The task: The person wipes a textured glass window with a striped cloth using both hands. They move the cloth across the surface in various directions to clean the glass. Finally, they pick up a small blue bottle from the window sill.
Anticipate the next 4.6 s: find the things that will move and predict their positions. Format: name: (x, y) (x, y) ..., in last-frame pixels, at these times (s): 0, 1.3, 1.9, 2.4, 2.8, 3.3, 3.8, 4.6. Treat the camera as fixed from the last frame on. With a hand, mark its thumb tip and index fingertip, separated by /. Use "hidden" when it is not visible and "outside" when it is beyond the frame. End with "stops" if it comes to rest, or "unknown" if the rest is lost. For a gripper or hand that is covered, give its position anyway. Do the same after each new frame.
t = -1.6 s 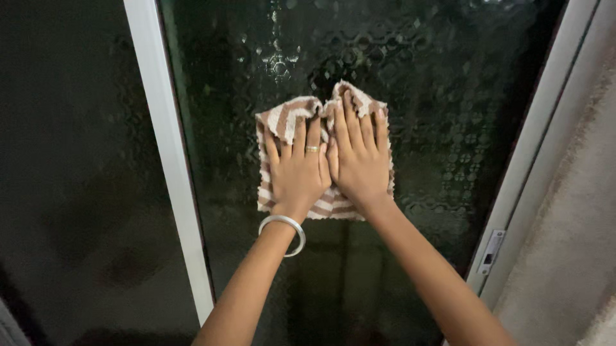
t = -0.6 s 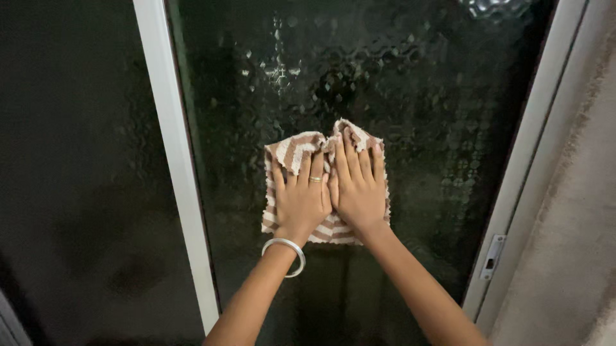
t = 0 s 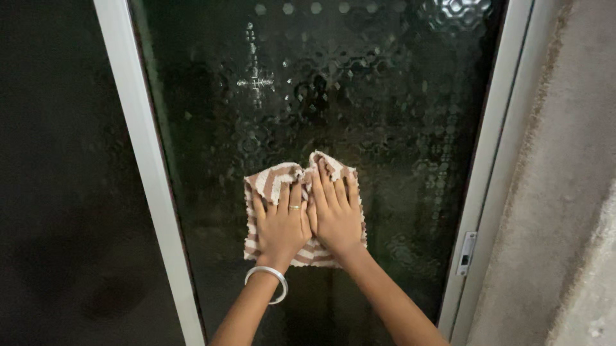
brown and white striped cloth: (305, 213) (307, 280) (305, 283) (307, 290) (315, 234) (371, 151) (364, 151) (355, 179)
left hand: (305, 205)/(297, 181) (308, 276)/(306, 256) (305, 287)/(302, 265) (307, 285)/(297, 259) (318, 228)/(304, 203) (374, 142)/(371, 105) (364, 139)/(360, 107) (353, 176)/(345, 144)
right hand: (313, 197)/(318, 168) (316, 269)/(320, 244) (310, 282)/(313, 257) (310, 279)/(308, 252) (326, 224)/(320, 197) (385, 142)/(405, 108) (378, 141)/(397, 110) (363, 171)/(381, 141)

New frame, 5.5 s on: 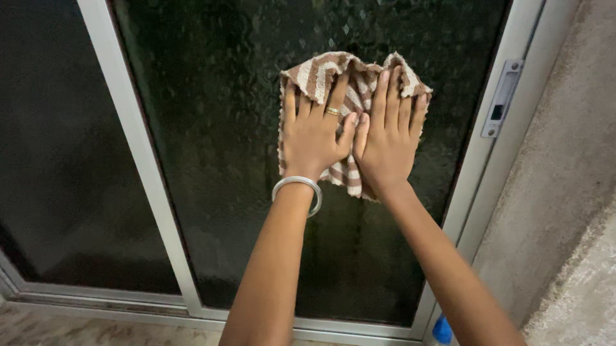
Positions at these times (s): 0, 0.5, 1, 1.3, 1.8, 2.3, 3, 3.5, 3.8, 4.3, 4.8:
brown and white striped cloth: (353, 124) (350, 129) (336, 157) (333, 166) (307, 204) (302, 215) (293, 287) outside stops
spray bottle with blue head: (443, 331) (443, 331) (443, 331) (443, 331) (443, 331) (443, 331) (443, 331) (443, 331) (443, 331) outside outside
left hand: (354, 115)/(345, 70) (351, 119)/(340, 77) (331, 149)/(322, 114) (329, 158)/(321, 125) (305, 200)/(300, 174) (300, 210)/(290, 184) (292, 298)/(286, 272) outside outside outside outside
right hand: (365, 114)/(387, 74) (363, 119)/(386, 79) (345, 147)/(364, 110) (342, 156)/(358, 120) (314, 201)/(320, 171) (306, 208)/(306, 178) (305, 300)/(306, 275) outside outside outside outside

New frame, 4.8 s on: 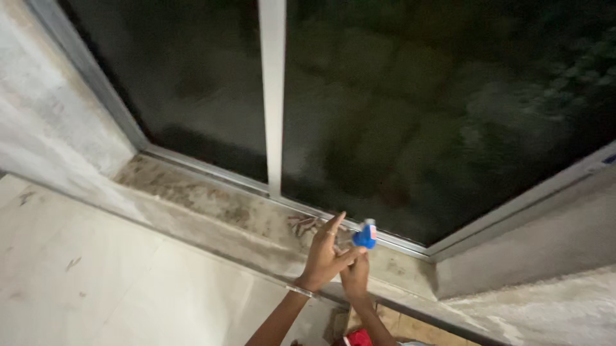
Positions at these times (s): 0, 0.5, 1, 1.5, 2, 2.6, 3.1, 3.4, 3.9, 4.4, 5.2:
spray bottle with blue head: (363, 240) (263, 226) (193, 189) (196, 181) (202, 184) (203, 187) (201, 190) (202, 191) (196, 195) (180, 183) (172, 171)
left hand: (362, 252)/(342, 215) (306, 228)/(285, 211) (259, 197)/(248, 196) (256, 194)/(251, 194) (255, 200)/(250, 203) (254, 204)/(248, 207) (253, 205)/(247, 209) (255, 205)/(248, 207) (256, 212)/(241, 201) (247, 203)/(240, 196) (248, 190)/(244, 180)
right hand: (343, 255)/(349, 247) (287, 252)/(295, 230) (252, 238)/(264, 217) (245, 233)/(263, 215) (248, 244)/(263, 222) (244, 247)/(257, 228) (243, 249)/(257, 227) (243, 246)/(258, 226) (244, 246)/(265, 225) (240, 239)/(257, 221) (237, 224)/(257, 203)

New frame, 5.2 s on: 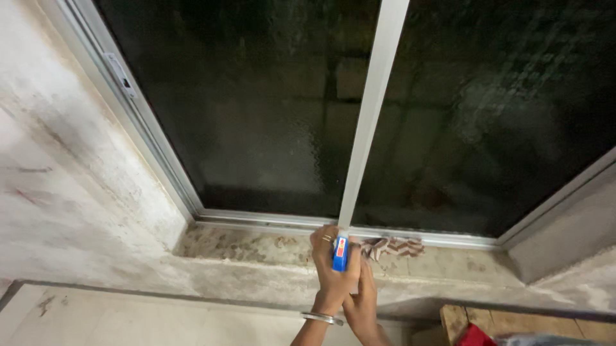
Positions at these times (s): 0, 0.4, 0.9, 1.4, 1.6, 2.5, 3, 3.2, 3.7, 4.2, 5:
spray bottle with blue head: (341, 258) (336, 253) (336, 251) (328, 240) (326, 236) (328, 244) (331, 253) (329, 253) (332, 267) stops
left hand: (352, 244)/(344, 234) (351, 239)/(345, 236) (356, 235)/(340, 221) (348, 225)/(338, 226) (344, 220)/(335, 222) (342, 227)/(334, 225) (344, 231)/(334, 230) (340, 232)/(332, 232) (344, 239)/(336, 241) (343, 245)/(334, 245) (341, 248)/(333, 251)
right hand: (336, 283)/(352, 254) (335, 281)/(352, 252) (331, 275)/(350, 249) (324, 264)/(347, 238) (322, 262)/(343, 235) (319, 260)/(342, 230) (320, 258)/(345, 228) (329, 254)/(343, 229) (336, 250)/(344, 234) (339, 248)/(346, 243) (347, 244)/(340, 248)

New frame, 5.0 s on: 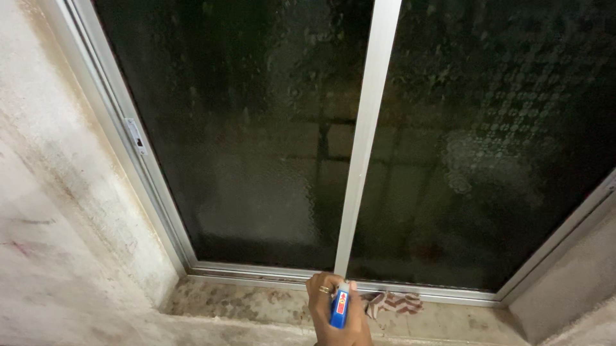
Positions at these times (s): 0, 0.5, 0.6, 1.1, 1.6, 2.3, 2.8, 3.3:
left hand: (351, 286)/(343, 289) (352, 296)/(343, 290) (352, 298)/(343, 294) (355, 290)/(349, 286) (357, 292)/(351, 290) (351, 292)/(348, 292) (357, 288)/(348, 283) (356, 285)/(355, 285)
right hand: (356, 283)/(349, 287) (352, 288)/(344, 288) (354, 292)/(343, 291) (357, 288)/(344, 286) (357, 290)/(341, 288) (349, 296)/(335, 296) (367, 292)/(357, 290) (350, 289)/(352, 281)

